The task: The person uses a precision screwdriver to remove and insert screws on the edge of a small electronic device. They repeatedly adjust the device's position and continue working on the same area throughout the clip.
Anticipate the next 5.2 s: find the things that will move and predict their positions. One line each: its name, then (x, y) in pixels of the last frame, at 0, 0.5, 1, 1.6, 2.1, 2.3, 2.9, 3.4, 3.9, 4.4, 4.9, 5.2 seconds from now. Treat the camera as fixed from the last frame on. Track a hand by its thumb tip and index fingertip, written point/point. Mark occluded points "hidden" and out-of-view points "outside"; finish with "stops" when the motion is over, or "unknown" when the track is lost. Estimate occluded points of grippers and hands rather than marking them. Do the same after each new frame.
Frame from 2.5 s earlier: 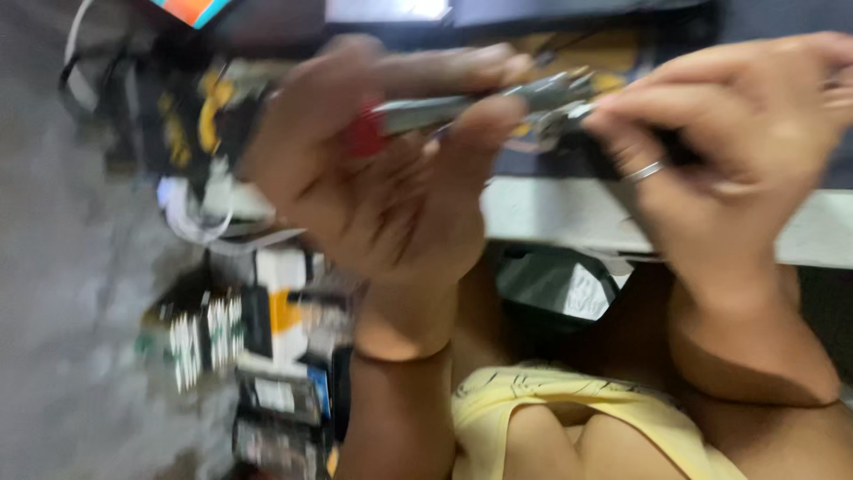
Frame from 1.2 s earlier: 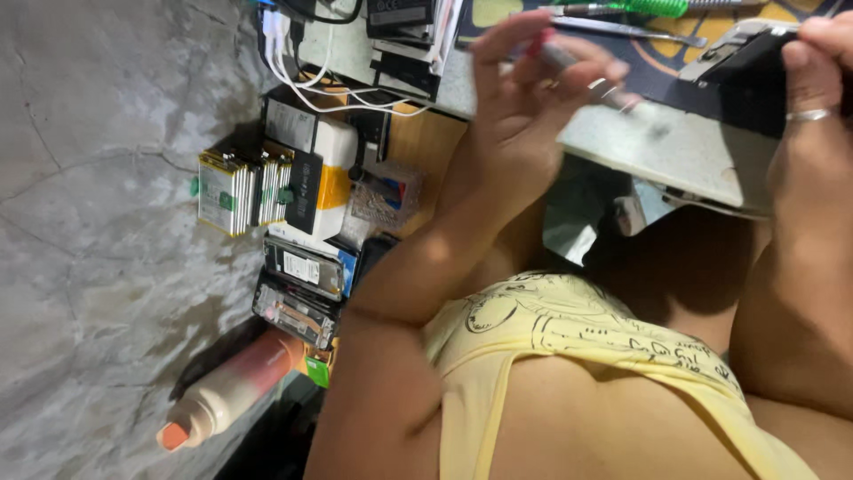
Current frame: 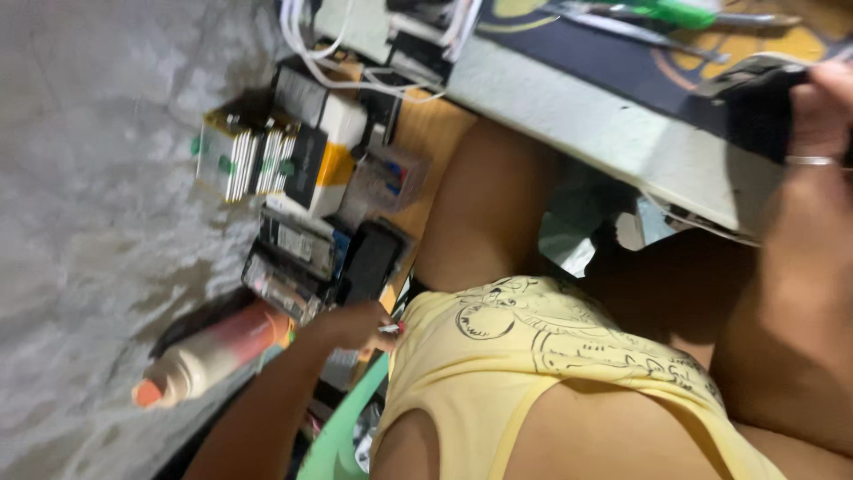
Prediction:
silver precision screwdriver with red cap: (391, 328) (403, 328) (342, 298) (390, 284) (474, 260) (604, 219) outside outside outside outside outside outside
white-framed phone screen assembly: (786, 93) (793, 91) (846, 99) outside (850, 98) outside (793, 102) (793, 86) (806, 101) (798, 109) (793, 112) (798, 117)
left hand: (389, 344)/(385, 335) (394, 348)/(399, 332) (348, 297)/(320, 280) (337, 291)/(317, 279) (473, 278)/(472, 262) (613, 228)/(627, 205) outside outside outside outside outside outside
right hand: (805, 104)/(798, 78) (726, 88)/(726, 77) (742, 95)/(745, 80) (744, 89)/(753, 74) (745, 88)/(752, 76) (750, 90)/(754, 78) (748, 83)/(764, 70) (770, 91)/(796, 51) (767, 102)/(791, 63) (768, 96)/(789, 67) (760, 99)/(782, 68) (763, 90)/(782, 71)

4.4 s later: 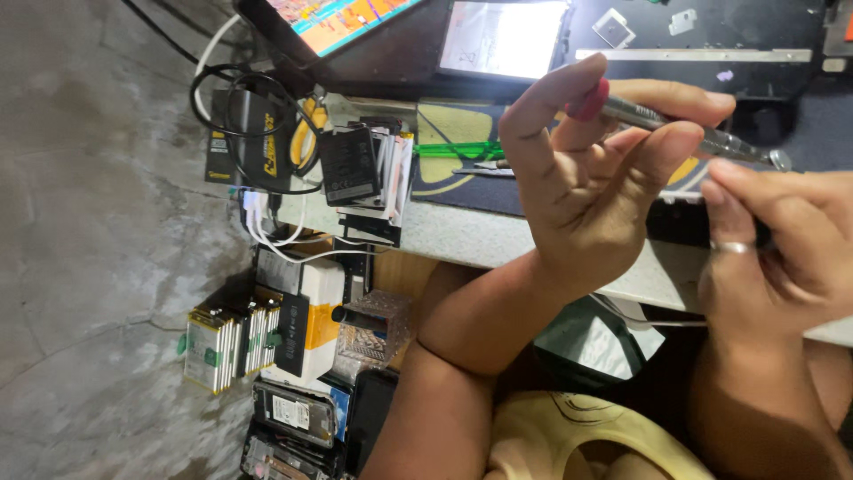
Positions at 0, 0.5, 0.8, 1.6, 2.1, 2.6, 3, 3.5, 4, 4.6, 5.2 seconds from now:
silver precision screwdriver with red cap: (682, 131) (668, 129) (670, 143) (643, 138) (641, 138) (644, 137) (644, 134) (647, 137) (644, 137) (643, 137) (607, 122)
white-framed phone screen assembly: (746, 217) (742, 219) (748, 227) (796, 210) (794, 208) (791, 206) (794, 204) stops
left hand: (678, 141)/(597, 75) (659, 142)/(591, 90) (646, 145)/(573, 82) (630, 139)/(554, 100) (630, 135)/(551, 97) (633, 137)/(555, 96) (637, 138)/(558, 95) (634, 135)/(554, 94) (631, 133)/(551, 96) (628, 134)/(549, 92) (581, 111)/(515, 69)
right hand: (715, 205)/(725, 182) (709, 207)/(719, 182) (708, 203)/(719, 188) (725, 173)/(739, 158) (730, 172)/(744, 157) (723, 173)/(736, 159) (725, 175)/(739, 160) (728, 173)/(746, 151) (725, 175)/(745, 157) (728, 173)/(744, 161) (729, 174)/(746, 167)

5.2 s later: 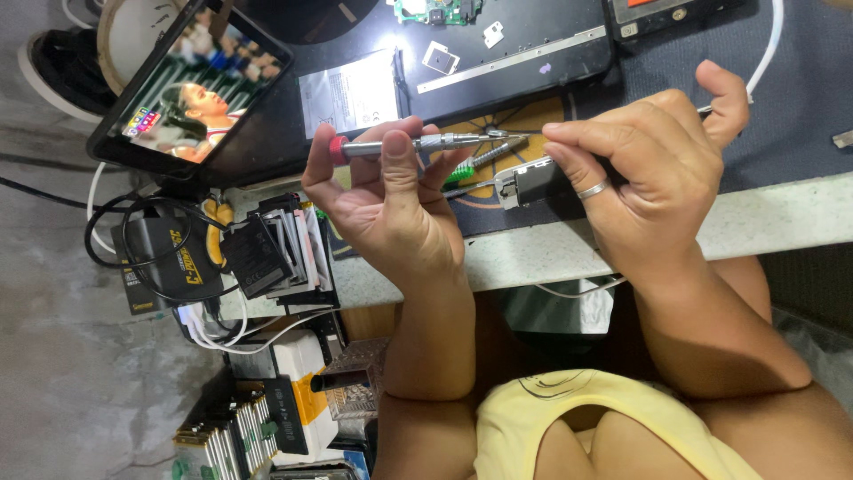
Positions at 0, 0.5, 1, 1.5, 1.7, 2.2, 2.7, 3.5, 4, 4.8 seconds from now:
silver precision screwdriver with red cap: (426, 143) (430, 147) (432, 154) (434, 157) (435, 157) (436, 157) (434, 161) (440, 166) (442, 172) (445, 174)
left hand: (392, 147)/(330, 129) (403, 144)/(337, 134) (409, 150)/(342, 151) (409, 149)/(342, 151) (413, 149)/(345, 151) (417, 147)/(347, 151) (411, 153)/(343, 155) (427, 152)/(353, 160) (437, 161)/(352, 172) (466, 180)/(343, 170)

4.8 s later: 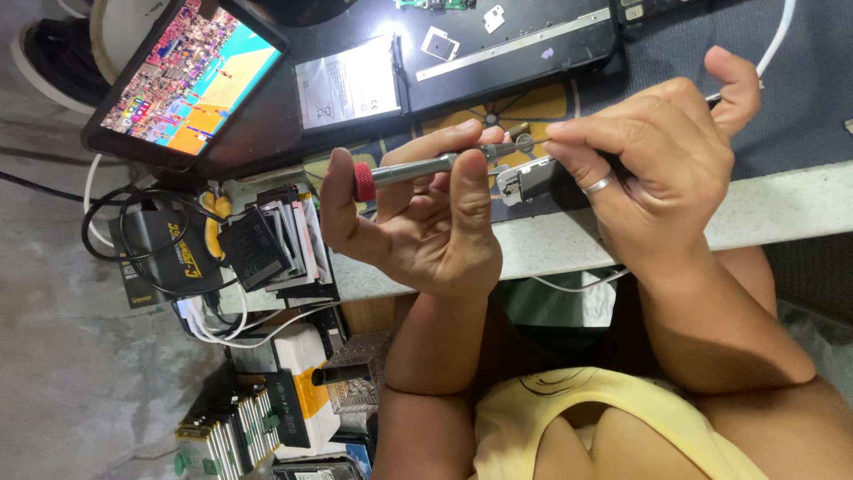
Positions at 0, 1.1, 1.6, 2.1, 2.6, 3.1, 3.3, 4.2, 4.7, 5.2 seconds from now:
silver precision screwdriver with red cap: (446, 163) (462, 169) (497, 136) (502, 130) (504, 130) (504, 133) (507, 133) (518, 141) stops
white-framed phone screen assembly: (616, 152) (632, 145) stops
left hand: (467, 170)/(342, 160) (517, 177)/(373, 162) (535, 147)/(447, 95) (541, 139)/(457, 88) (542, 141)/(464, 89) (541, 143)/(464, 94) (542, 143)/(472, 96) (553, 146)/(495, 96) stops
right hand: (548, 145)/(558, 137) (544, 174)/(552, 150) (544, 170)/(551, 158) (542, 170)/(550, 158) (541, 170)/(551, 156) (544, 173)/(552, 161) stops

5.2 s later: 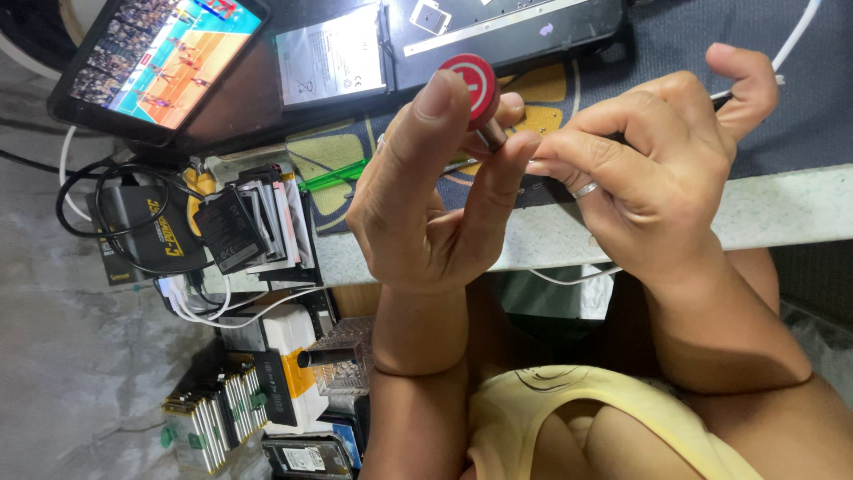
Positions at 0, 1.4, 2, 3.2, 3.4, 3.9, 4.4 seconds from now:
left hand: (530, 136)/(457, 69) (521, 136)/(443, 84) (520, 137)/(444, 88) (518, 146)/(465, 107) (536, 149)/(475, 109) (533, 144)/(462, 104) (539, 153)/(472, 132)
right hand: (531, 159)/(540, 147) (533, 159)/(542, 152) (533, 158)/(542, 150) (542, 158)/(516, 156) (548, 151)/(530, 164) (550, 148)/(527, 162) (538, 156)/(531, 143)

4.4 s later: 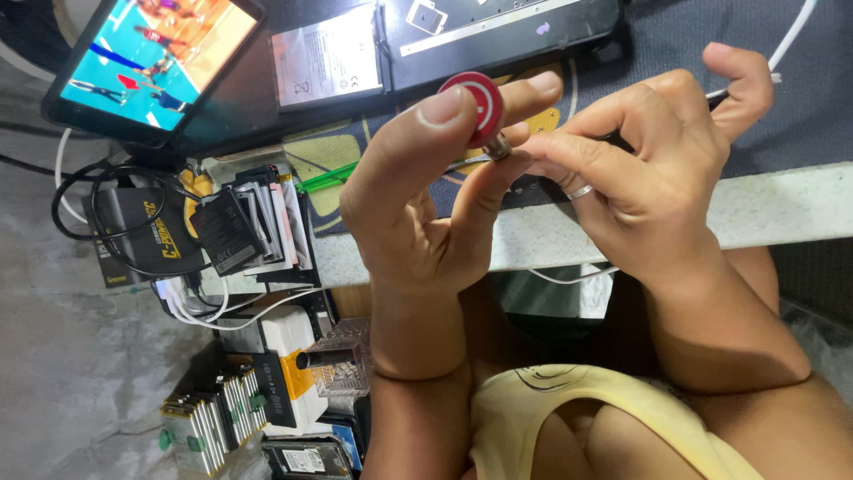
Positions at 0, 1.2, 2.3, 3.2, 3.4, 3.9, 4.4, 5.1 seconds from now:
silver precision screwdriver with red cap: (489, 137) (490, 133) (491, 136) (493, 137) (498, 139) (471, 140) (483, 162) (455, 126)
white-framed phone screen assembly: (618, 137) (617, 142) (626, 137) (619, 138) (621, 139) (633, 130) (635, 144) (616, 191)
left hand: (536, 150)/(468, 128) (535, 144)/(455, 76) (532, 144)/(465, 100) (526, 150)/(469, 125) (532, 146)/(476, 117) (499, 140)/(425, 109) (510, 172)/(437, 137) (479, 126)/(367, 125)
right hand: (536, 153)/(528, 140) (532, 152)/(520, 147) (557, 146)/(531, 144) (540, 151)/(530, 148) (534, 149)/(530, 145) (599, 166)/(605, 114) (600, 166)/(610, 137) (643, 212)/(652, 187)

